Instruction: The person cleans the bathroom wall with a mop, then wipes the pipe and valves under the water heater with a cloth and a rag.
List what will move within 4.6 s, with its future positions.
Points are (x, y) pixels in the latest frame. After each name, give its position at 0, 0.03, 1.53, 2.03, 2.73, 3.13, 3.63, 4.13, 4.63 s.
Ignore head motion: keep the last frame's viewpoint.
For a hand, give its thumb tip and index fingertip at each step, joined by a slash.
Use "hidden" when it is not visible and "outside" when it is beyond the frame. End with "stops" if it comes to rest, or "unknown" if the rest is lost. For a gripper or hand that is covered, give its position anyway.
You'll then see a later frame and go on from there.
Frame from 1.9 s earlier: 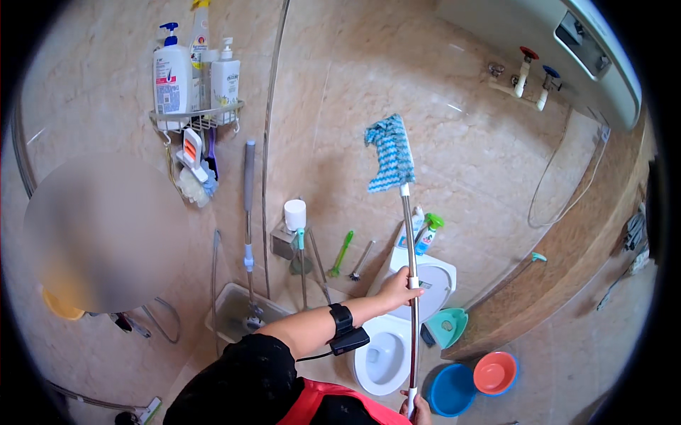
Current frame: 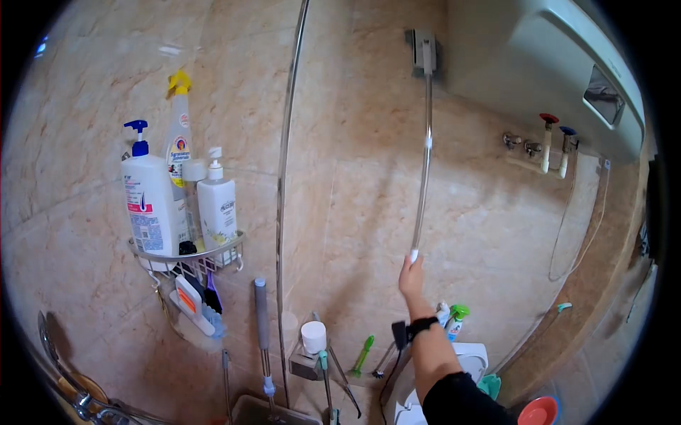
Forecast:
flat mop with metal handle: (428, 147) (428, 138) (411, 72) (449, 94) (426, 238) (419, 260) (418, 97) (382, 233) (400, 220)
blue and white striped mop cloth: (414, 53) (413, 47) outside (435, 11) (441, 136) (432, 158) (405, 18) (375, 131) (383, 129)
left hand: outside/(222, 420) outside/(222, 421) outside outside outside/(265, 421) outside/(256, 420) outside/(245, 424) (331, 380)/(331, 361) (414, 244)/(400, 234)
right hand: (409, 253)/(414, 253) (409, 244)/(413, 245) (423, 152)/(431, 161) (433, 179)/(437, 187) (403, 348)/(408, 350) (397, 366)/(403, 367) (419, 199)/(423, 209) (384, 349)/(393, 352) (427, 345)/(437, 346)

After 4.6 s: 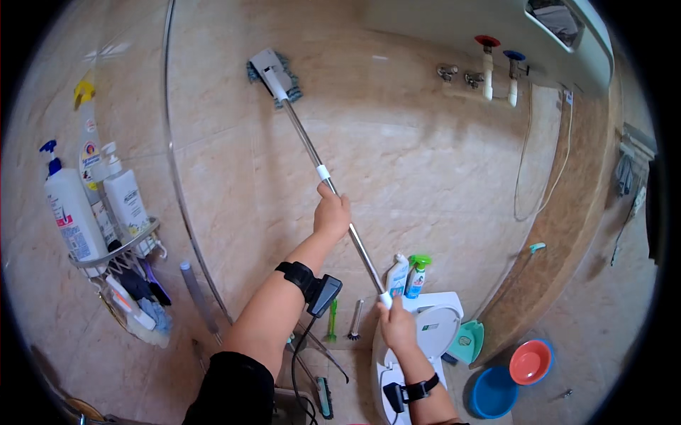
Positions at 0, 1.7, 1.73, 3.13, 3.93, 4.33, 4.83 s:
flat mop with metal handle: (322, 172) (332, 214) (333, 217) (572, 92) hidden hidden hidden
blue and white striped mop cloth: (287, 79) (307, 111) (307, 114) outside outside outside outside
left hand: (343, 196)/(326, 188) (350, 247)/(333, 233) (352, 253)/(335, 238) outside outside unknown
right hand: (380, 306)/(392, 306) (370, 345)/(382, 342) (374, 349)/(386, 346) (553, 411)/(589, 360) unknown

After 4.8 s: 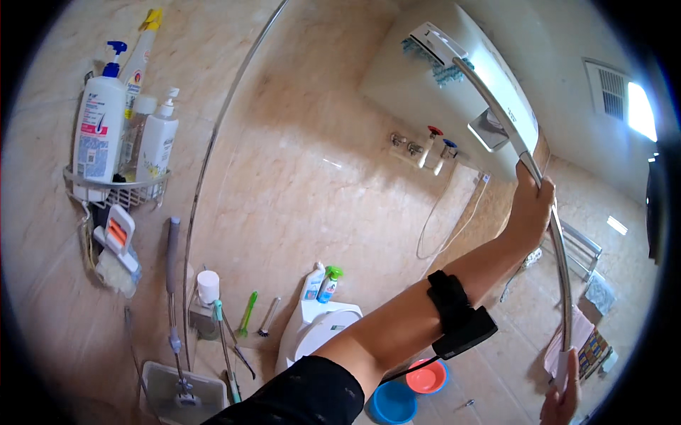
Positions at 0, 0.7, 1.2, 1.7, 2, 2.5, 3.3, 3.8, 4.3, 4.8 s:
flat mop with metal handle: (525, 155) (402, 226) (335, 214) (327, 165) (340, 181) (364, 211) (311, 178) (280, 150) (342, 61) (348, 39)
blue and white striped mop cloth: (433, 64) (349, 156) (303, 139) (308, 96) (327, 106) (364, 129) (319, 98) (285, 60) (348, 15) outside
left hand: (546, 183)/(533, 162) (423, 250)/(415, 238) (350, 235)/(337, 230) (338, 183)/(331, 177) (348, 203)/(343, 189) (365, 230)/(358, 217) (313, 208)/(303, 185) (272, 198)/(258, 163) (148, 314)/(139, 294) (103, 372)/(93, 358)
right hand: (552, 390)/(569, 355) (452, 410)/(459, 377) (352, 367)/(358, 351) (340, 294)/(348, 279) (351, 298)/(357, 286) (352, 317)/(357, 307) (310, 306)/(294, 305) (279, 285)/(280, 268) (321, 135)/(317, 126) (308, 129)/(308, 113)

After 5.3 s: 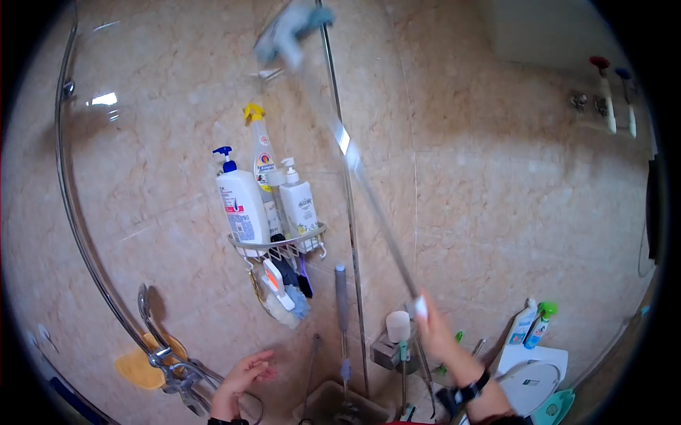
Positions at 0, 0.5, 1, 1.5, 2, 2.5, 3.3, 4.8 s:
flat mop with metal handle: (351, 157) (341, 162) (417, 188) (397, 59) (426, 167) (426, 287) (448, 316) (550, 280)
blue and white striped mop cloth: (293, 28) (228, 49) (347, 50) (367, 56) (385, 63) (378, 173) (387, 225) (526, 176)
left hand: (264, 365)/(267, 355) (263, 368)/(268, 358) (264, 364)/(268, 355) (252, 374)/(254, 364) (372, 322)/(370, 302) (441, 296)/(435, 294) (469, 333)/(465, 332) (550, 299)/(543, 283)
right hand: (417, 316)/(420, 296) (412, 337)/(405, 324) (445, 345)/(432, 334) (431, 162)/(426, 197) (442, 302)/(421, 311) (453, 404)/(430, 417) outside (498, 422)/(500, 424)

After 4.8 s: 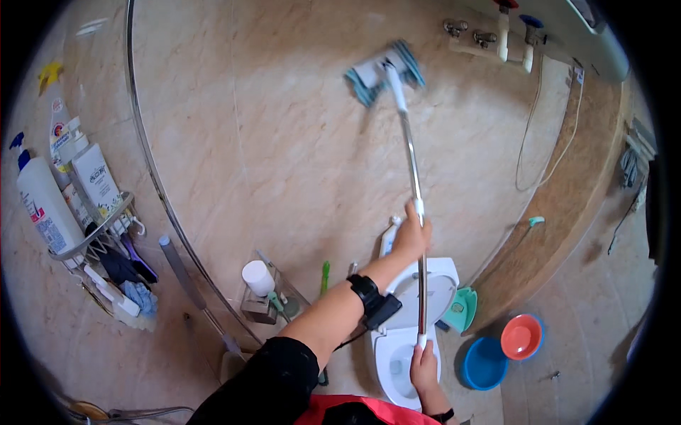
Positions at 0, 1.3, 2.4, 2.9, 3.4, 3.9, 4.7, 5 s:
flat mop with metal handle: (417, 197) (492, 187) (513, 179) (397, 203) (349, 214) (484, 248) hidden hidden
blue and white striped mop cloth: (372, 88) (472, 96) (514, 101) (349, 94) (288, 97) (476, 161) hidden hidden
left hand: (423, 217)/(409, 200) (497, 210)/(488, 191) (506, 196)/(501, 177) (413, 227)/(399, 210) (371, 232)/(358, 216) (483, 264)/(474, 253) unknown
right hand: (417, 345)/(420, 346) (473, 323)/(474, 325) (468, 305)/(465, 307) (420, 341)/(428, 340) (422, 352)/(434, 353) (449, 406)/(457, 404) unknown

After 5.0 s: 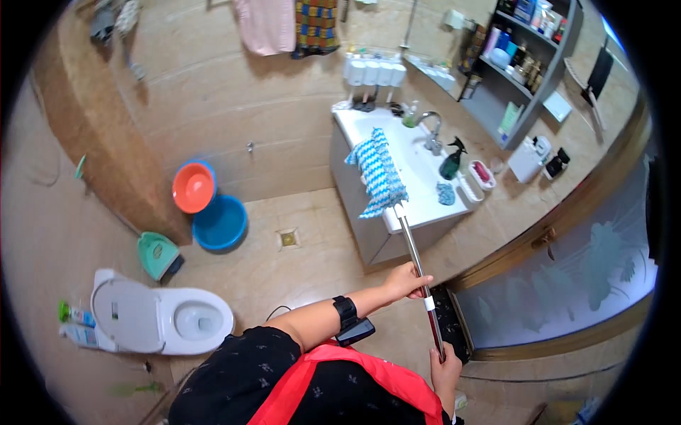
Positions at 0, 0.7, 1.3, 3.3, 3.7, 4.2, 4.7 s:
flat mop with metal handle: (416, 259) (453, 270) (483, 259) (477, 258) (482, 267) (475, 274) (497, 269)
blue and white striped mop cloth: (378, 173) (406, 182) (410, 191) (402, 205) (392, 221) (387, 213) (396, 211)
left hand: (432, 277)/(421, 278) (439, 208)/(441, 215) (423, 195)/(442, 213) (426, 197)/(430, 205) (417, 197)/(427, 206) (428, 206)/(429, 213) (442, 196)/(447, 203)
right hand: (434, 351)/(440, 344) (461, 339)/(470, 336) (502, 279)/(512, 270) (503, 276)/(503, 262) (498, 278)/(504, 269) (489, 288)/(494, 273) (504, 292)/(513, 287)

